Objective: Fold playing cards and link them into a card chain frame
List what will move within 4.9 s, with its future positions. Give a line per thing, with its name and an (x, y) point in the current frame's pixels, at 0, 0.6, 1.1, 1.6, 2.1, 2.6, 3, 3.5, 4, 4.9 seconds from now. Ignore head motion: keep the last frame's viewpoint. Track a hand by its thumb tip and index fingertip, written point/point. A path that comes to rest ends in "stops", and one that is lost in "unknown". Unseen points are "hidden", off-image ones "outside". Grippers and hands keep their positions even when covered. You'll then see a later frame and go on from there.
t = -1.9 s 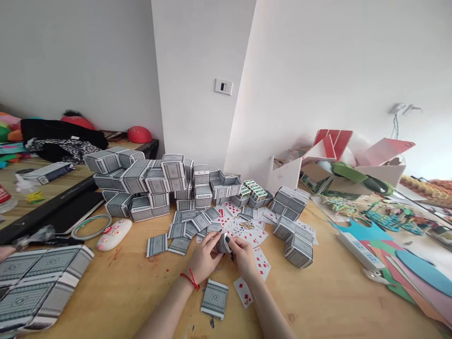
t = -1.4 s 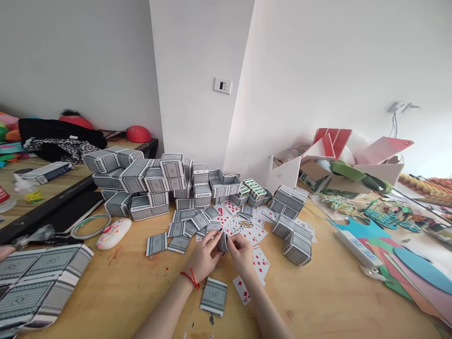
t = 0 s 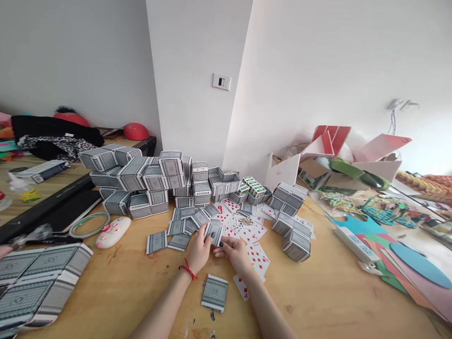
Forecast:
folded grey-backed card square: (214, 233) (217, 235) (214, 239) (221, 247) (220, 246) (207, 229) (202, 232) stops
queen playing card: hidden hidden hidden hidden hidden hidden hidden (250, 221) (230, 226) (230, 233)
left hand: (210, 235)/(211, 222) (213, 237)/(215, 242) (217, 235)/(216, 234) (217, 243)/(219, 238) (213, 235)/(216, 247) (210, 233)/(211, 222) (220, 244)/(225, 248) (221, 244)/(226, 248) (214, 234)/(211, 224) (206, 233)/(212, 230)
right hand: (221, 242)/(217, 240) (223, 237)/(225, 239) (218, 244)/(219, 247) (226, 238)/(223, 248) (229, 239)/(226, 249) (245, 237)/(255, 224) (239, 228)/(248, 217) (251, 231)/(245, 229) (238, 227)/(235, 224) (238, 235)/(232, 234)

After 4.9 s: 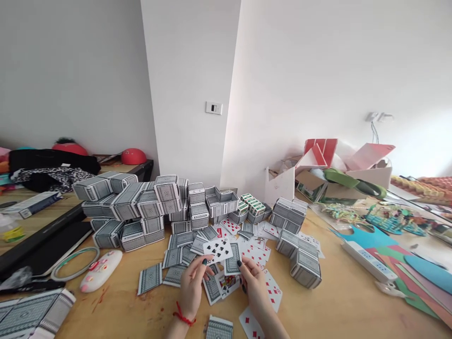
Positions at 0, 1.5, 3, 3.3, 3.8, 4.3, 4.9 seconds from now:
queen playing card: (232, 260) (230, 268) (228, 273) (227, 276) (221, 279) (223, 280) (221, 276)
black-suit number card: (218, 250) (220, 267) (236, 267) (235, 268) (231, 273) (226, 274) (225, 270)
left hand: (206, 262)/(213, 258) (223, 272)/(224, 277) (224, 273)/(228, 269) (224, 272)/(221, 279) (214, 268)/(216, 278) (219, 276)/(223, 278) (212, 272)/(214, 273)
right hand: (241, 263)/(235, 261) (237, 268)/(233, 276) (232, 273)/(230, 275) (232, 274)/(232, 278) (224, 279)/(230, 291) (226, 281)/(229, 292) (231, 276)/(226, 276)

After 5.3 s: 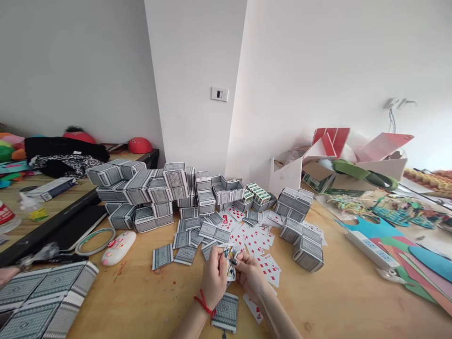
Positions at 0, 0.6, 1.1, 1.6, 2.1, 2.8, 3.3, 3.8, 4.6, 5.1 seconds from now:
queen playing card: (230, 263) (234, 266) (233, 263) (235, 266) (233, 274) (229, 273) (227, 263) (227, 251) (233, 261) (234, 261)
left hand: (224, 256)/(225, 260) (228, 259)/(231, 257) (225, 254)/(228, 248) (225, 257)/(231, 255) (225, 260)/(229, 265) (232, 256)/(230, 265) (224, 248)/(225, 255) (223, 250)/(221, 255) (226, 254)/(230, 255) (224, 256)/(231, 253)
right hand: (233, 261)/(238, 262) (241, 254)/(236, 258) (239, 255)/(236, 251) (240, 256)/(238, 255) (234, 255)/(232, 260) (233, 258)/(236, 269) (237, 252)/(234, 259) (232, 259)/(233, 261) (241, 251)/(236, 252) (238, 257)/(239, 256)

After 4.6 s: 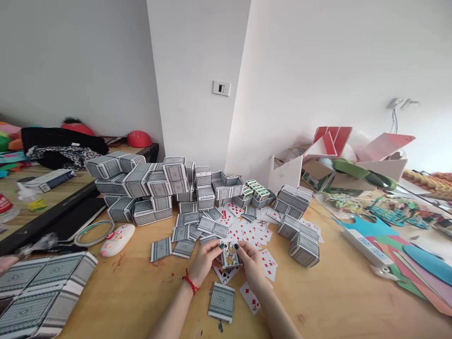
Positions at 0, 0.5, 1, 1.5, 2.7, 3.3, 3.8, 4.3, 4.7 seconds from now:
queen playing card: (230, 255) (231, 256) (230, 267) (227, 264) (230, 253) (239, 249) (235, 251) stops
left hand: (224, 248)/(227, 249) (222, 250)/(229, 247) (223, 255)/(227, 262) (227, 250)/(223, 258) (224, 245)/(225, 243) (226, 260)/(229, 264) (227, 261)/(226, 266) stops
right hand: (238, 246)/(233, 247) (235, 251)/(236, 250) (230, 252)/(231, 260) (230, 252)/(230, 261) (237, 246)/(224, 250) (243, 242)/(240, 247) (237, 245)/(237, 254) (233, 249)/(238, 259) (232, 249)/(236, 259)

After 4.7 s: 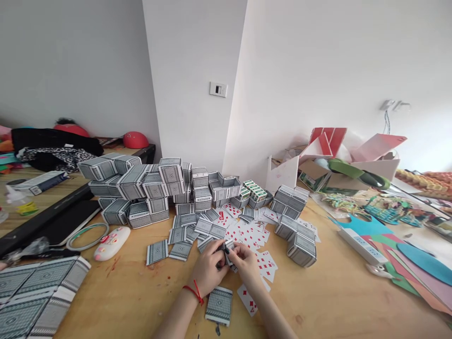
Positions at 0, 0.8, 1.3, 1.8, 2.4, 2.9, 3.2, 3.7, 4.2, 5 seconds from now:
black-suit number card: hidden hidden hidden hidden (222, 253) (220, 248) (217, 248) (214, 247) (224, 252) (228, 250)
left hand: (222, 264)/(224, 269) (225, 265)/(226, 271) (226, 264)/(229, 273) (232, 266)/(231, 268) (223, 250)/(227, 253) (220, 247)/(219, 250) unknown
right hand: (229, 251)/(234, 260) (228, 251)/(235, 260) (231, 252)/(231, 247) (231, 250)/(230, 249) (224, 263)/(230, 242) (230, 259)/(224, 261) (229, 256)/(228, 251) (226, 255)/(227, 246) (237, 246)/(230, 258) (232, 251)/(227, 247)

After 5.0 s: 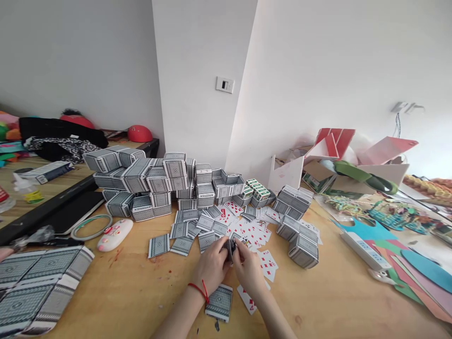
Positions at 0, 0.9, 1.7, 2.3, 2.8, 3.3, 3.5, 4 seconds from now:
queen playing card: (233, 246) (232, 250) (226, 252) (224, 255) (221, 256) (222, 261) (220, 261) (226, 255)
black-suit number card: (230, 248) (230, 251) (226, 252) (224, 255) (221, 256) (222, 261) (220, 261) (226, 255)
left hand: (226, 260)/(234, 251) (225, 260)/(233, 258) (224, 259)/(229, 253) (224, 260)/(227, 254) (221, 242)/(219, 253) (225, 244)/(218, 258) (224, 242)/(220, 257) (226, 252)/(222, 258)
right hand: (233, 248)/(228, 244) (235, 245)/(228, 251) (230, 254)/(224, 252) (230, 251)/(227, 255) (227, 256)/(228, 258) (218, 271)/(220, 264) (220, 267)/(221, 264) (232, 251)/(231, 259)

